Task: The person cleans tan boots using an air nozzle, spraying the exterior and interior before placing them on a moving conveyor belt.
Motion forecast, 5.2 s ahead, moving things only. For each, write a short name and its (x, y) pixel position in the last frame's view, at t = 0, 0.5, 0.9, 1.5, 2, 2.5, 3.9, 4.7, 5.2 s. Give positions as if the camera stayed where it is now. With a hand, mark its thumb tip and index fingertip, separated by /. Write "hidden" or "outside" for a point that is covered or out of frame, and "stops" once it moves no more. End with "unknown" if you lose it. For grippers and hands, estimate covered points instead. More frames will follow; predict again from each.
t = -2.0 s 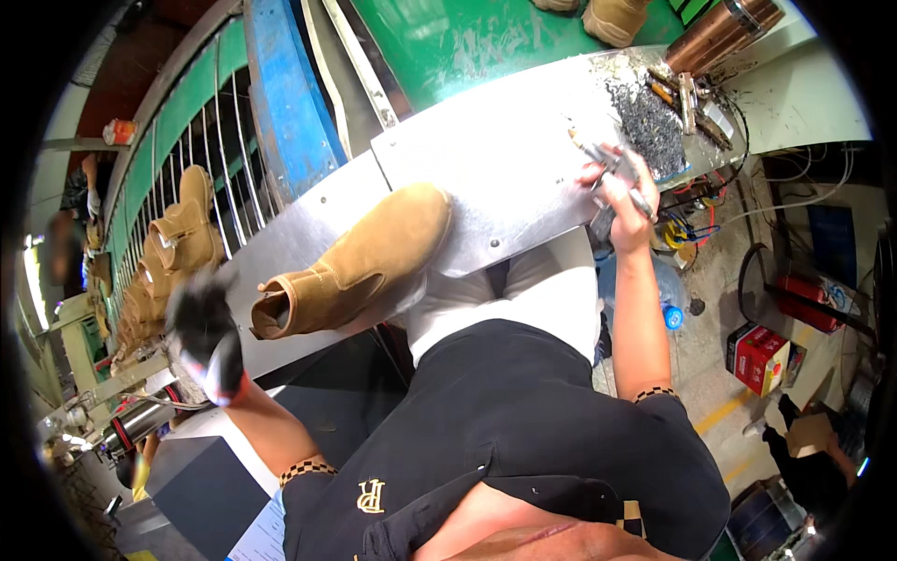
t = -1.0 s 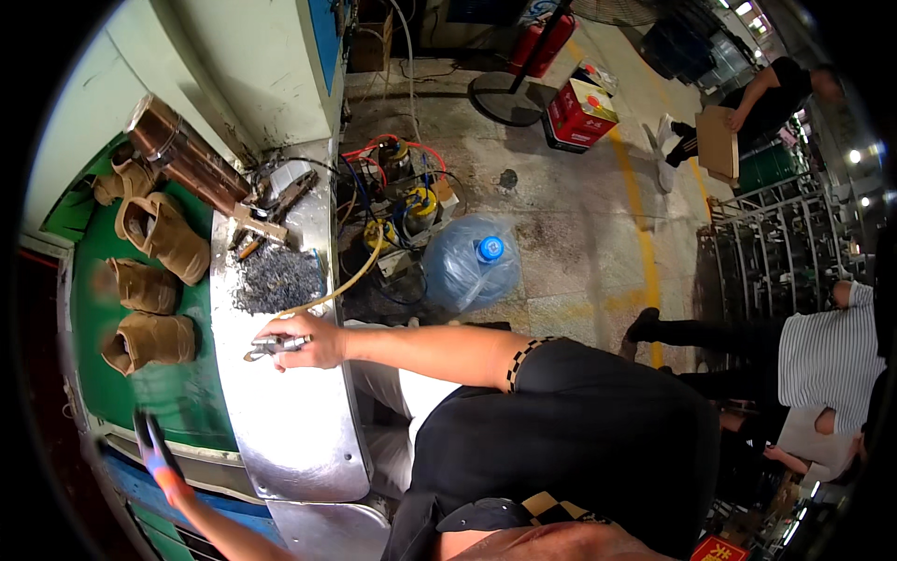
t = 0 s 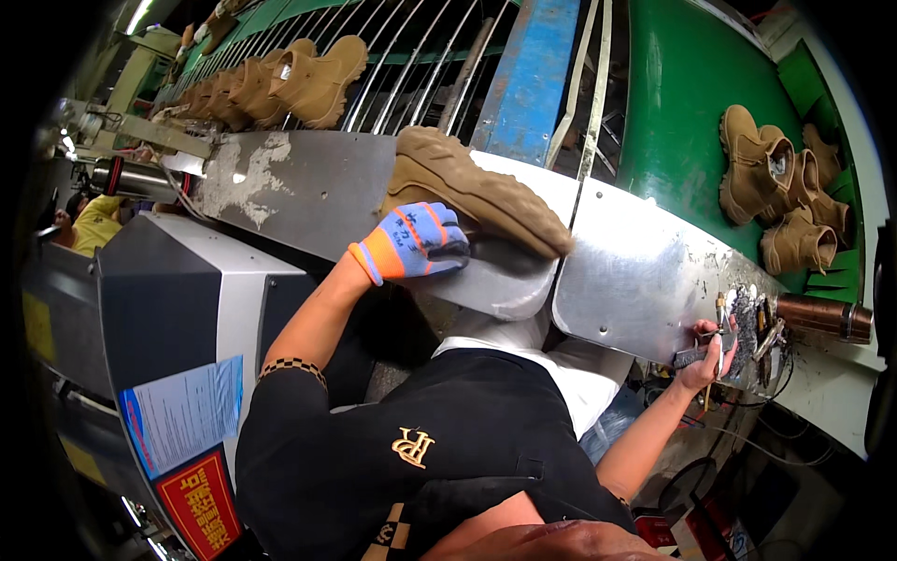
metal air nozzle with yellow hose: (718, 344) (710, 345) (699, 383) (647, 289) (589, 310) (585, 317) (564, 300) (608, 371) (634, 377)
tan boot: (462, 196) (496, 216) (532, 278) (551, 253) (521, 221) (490, 203) (507, 237) (526, 242) (535, 244)
left hand: (454, 264)/(464, 241) (548, 228)/(586, 206) (507, 209)/(509, 118) (594, 198)/(614, 124) (559, 126)/(566, 74) (461, 71)/(490, 66) (472, 299)/(496, 321) (530, 309)/(551, 340) (591, 304)/(610, 346)
right hand: (717, 339)/(728, 315) (708, 348)/(724, 324) (691, 382)/(707, 364) (624, 289)/(646, 229) (576, 315)/(590, 275) (576, 329)/(582, 292) (556, 301)/(562, 269) (593, 376)/(592, 347) (618, 379)/(627, 351)

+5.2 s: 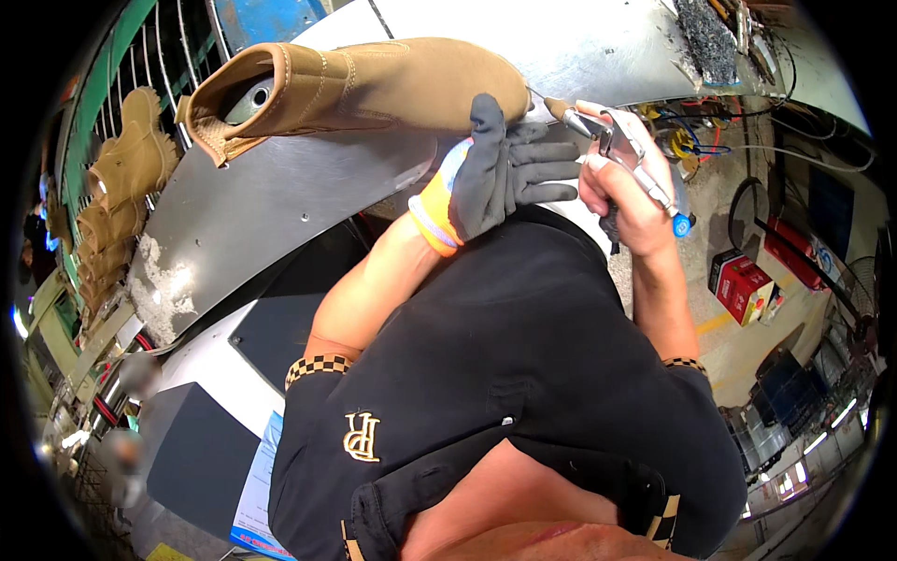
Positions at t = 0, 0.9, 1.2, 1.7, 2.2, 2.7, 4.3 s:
metal air nozzle with yellow hose: (614, 144) (708, 58) (704, 61) (706, 62) (716, 71) (710, 66) (649, 124)
tan boot: (364, 91) (381, 88) (398, 36) hidden hidden hidden hidden
tan boot: (136, 151) (136, 151) (136, 151) (136, 151) (159, 134) (217, 59) (369, 81)
left hand: (479, 94)/(560, 124) (253, 154)/(247, 97) (260, 27)/(281, 26) unknown
right hand: (594, 159)/(581, 118) (704, 55)/(704, 29) (696, 61)/(702, 36) (693, 59)/(704, 34) (709, 63)/(718, 42) (701, 58)/(711, 35) (620, 149)/(600, 43)

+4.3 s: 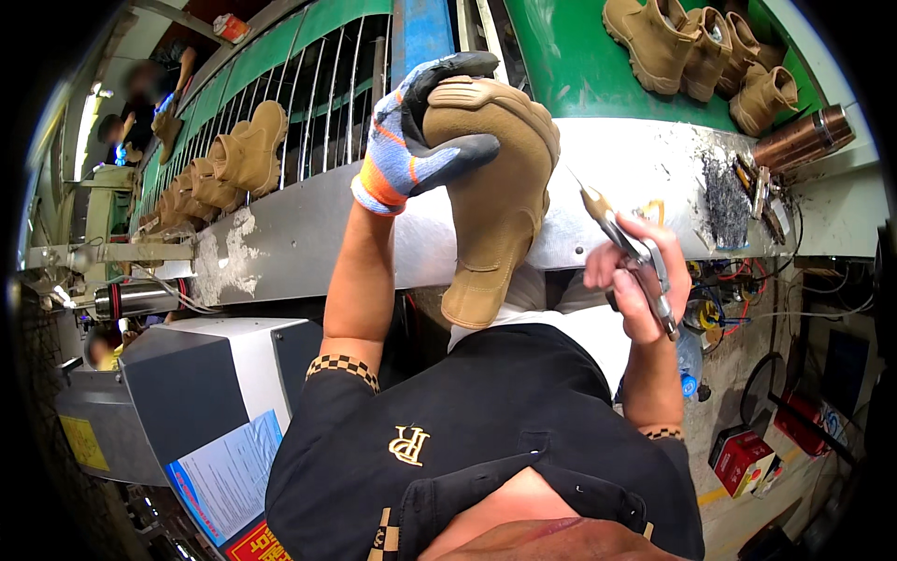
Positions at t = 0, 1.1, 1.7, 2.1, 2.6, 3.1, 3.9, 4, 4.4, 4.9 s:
metal air nozzle with yellow hose: (638, 259) (565, 244) (541, 229) (524, 232) (531, 243) (566, 252) (625, 285) (627, 287) (586, 296) (689, 242)
tan boot: (493, 196) (456, 165) (416, 176) (413, 210) (454, 218) (462, 197) (467, 199) (468, 200) (464, 213) (637, 40)
left hand: (494, 148)/(482, 66) (396, 61)/(423, 43) (316, 160)/(343, 150) (347, 264)/(364, 258) (420, 288)/(462, 300) (461, 262)/(509, 282) (527, 238)/(585, 271) (539, 233)/(598, 266) (564, 226)/(587, 259) (342, 193)/(351, 139)
right hand: (616, 273)/(619, 208) (551, 251)/(546, 215) (529, 230)/(525, 198) (513, 232)/(510, 199) (517, 247)/(515, 215) (549, 260)/(537, 231) (603, 291)/(595, 264) (603, 293)/(600, 261) (578, 300)/(592, 261) (683, 242)/(689, 214)

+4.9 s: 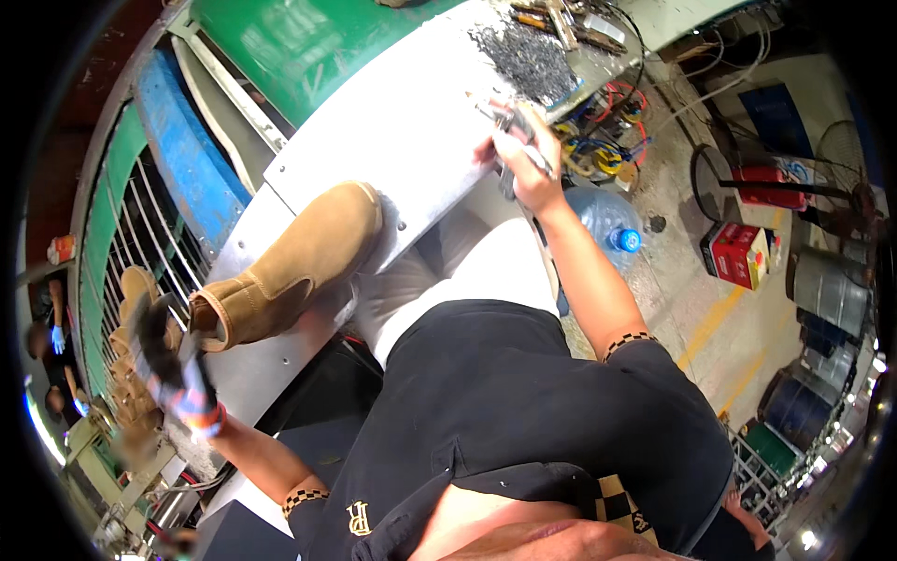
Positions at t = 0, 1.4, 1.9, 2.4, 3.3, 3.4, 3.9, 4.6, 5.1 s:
metal air nozzle with yellow hose: (512, 130) (558, 91) (547, 83) (528, 90) (439, 201) (405, 214) (299, 187) (381, 237) (345, 238)
tan boot: (136, 302) (163, 299) (162, 271) (230, 285) (240, 294) (237, 290) (238, 262) (248, 255) (250, 287)
left hand: (188, 352)/(161, 308) (128, 297)/(118, 323) (204, 316)/(193, 319) (301, 254)/(276, 199) (204, 264)/(145, 210) (204, 261)/(145, 207) (175, 219)/(148, 192) (149, 233)/(147, 206) (192, 346)/(203, 318)
right hand: (502, 137)/(494, 103) (535, 83)/(532, 58) (527, 79)/(524, 52) (508, 88)/(505, 58) (429, 226)/(399, 169) (397, 241)/(356, 175) (288, 213)/(261, 172) (375, 253)/(353, 223) (335, 255)/(312, 232)

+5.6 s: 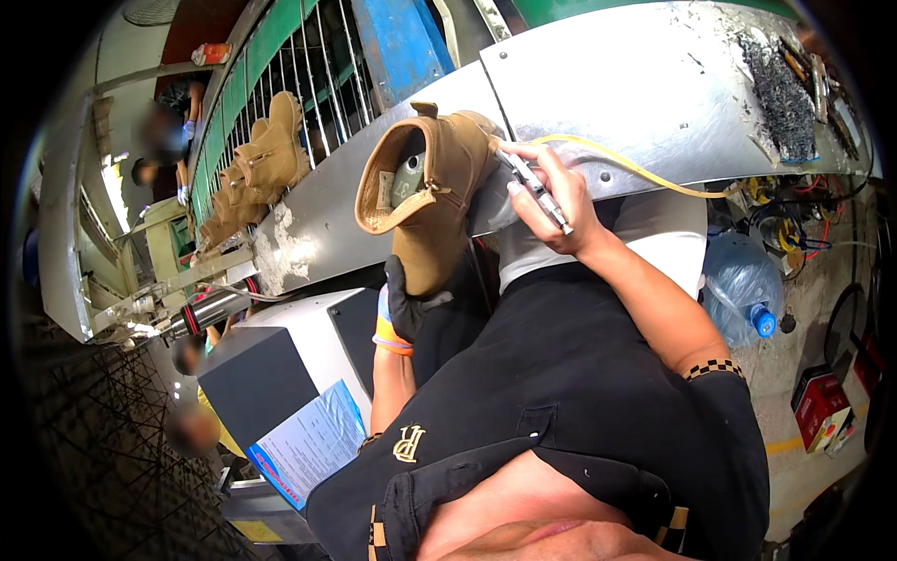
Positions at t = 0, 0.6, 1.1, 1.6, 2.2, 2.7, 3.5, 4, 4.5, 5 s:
metal air nozzle with yellow hose: (530, 180) (546, 195) (611, 214) (651, 216) (627, 235) (416, 357) (759, 127) (769, 142) (774, 126) (763, 115)
tan boot: (425, 194) (449, 172) (457, 163) (452, 158) (457, 165) (478, 173) outside outside stops
tan boot: (273, 146) (273, 146) (273, 146) (273, 146) (273, 146) (273, 146) (273, 146) (273, 146) (304, 122) (440, 166)
left hand: (388, 259)/(421, 249) (442, 239)/(502, 236) (482, 213)/(564, 230) (532, 182)/(621, 210) (580, 152)/(636, 182) (412, 249)/(440, 237) outside outside (289, 109)/(272, 124) (470, 222)/(453, 182)
right hand: (518, 188)/(507, 145) (528, 205)/(519, 166) (591, 229)/(575, 195) (622, 229)/(617, 192) (608, 240)/(621, 190) (387, 378)/(357, 178) (734, 115)/(761, 90) (745, 127)/(772, 105) (752, 113)/(768, 86) (742, 108)/(759, 77)

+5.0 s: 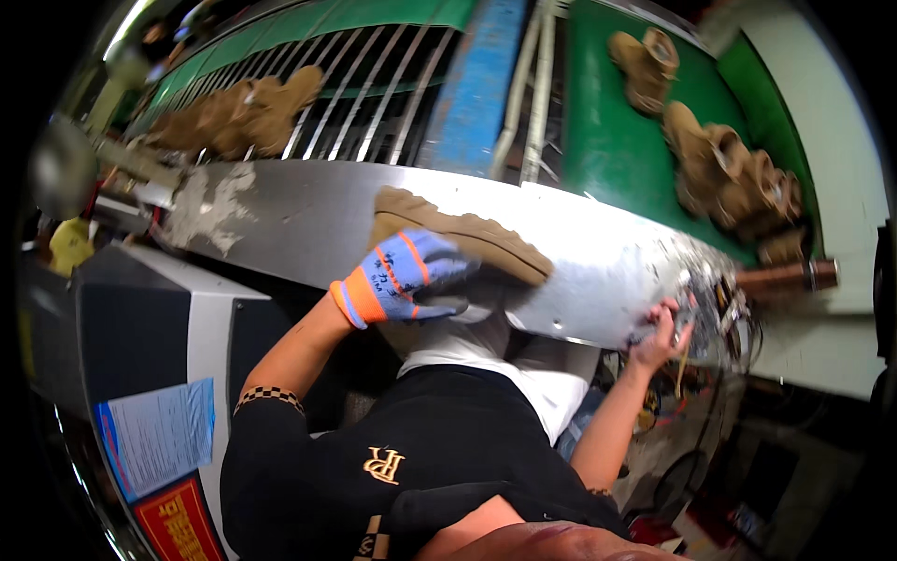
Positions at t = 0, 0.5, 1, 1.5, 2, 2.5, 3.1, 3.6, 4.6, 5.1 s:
metal air nozzle with yellow hose: (680, 320) (681, 352) (602, 343) (577, 242) (536, 307) (537, 317) (508, 285) (510, 301) (603, 346) (574, 336)
tan boot: (448, 245) (479, 280) (494, 268) (487, 229) (469, 220) (437, 223) (392, 222) (444, 231) (493, 227) (487, 214)
left hand: (457, 306)/(468, 269) (490, 262)/(507, 183) (504, 195)/(507, 117) (498, 145)/(508, 97) (449, 106)/(474, 80) (365, 111)/(397, 104) (316, 244)/(331, 241) (396, 286)/(424, 303) (537, 275)/(567, 325) (579, 290)/(581, 307)
right hand: (668, 312)/(690, 296) (674, 344)/(695, 329) (592, 349)/(604, 309) (552, 245)/(562, 197) (521, 310)/(530, 274) (524, 316)/(526, 285) (496, 278)/(504, 252) (492, 300)/(497, 273) (589, 338)/(582, 318) (557, 326)/(580, 302)

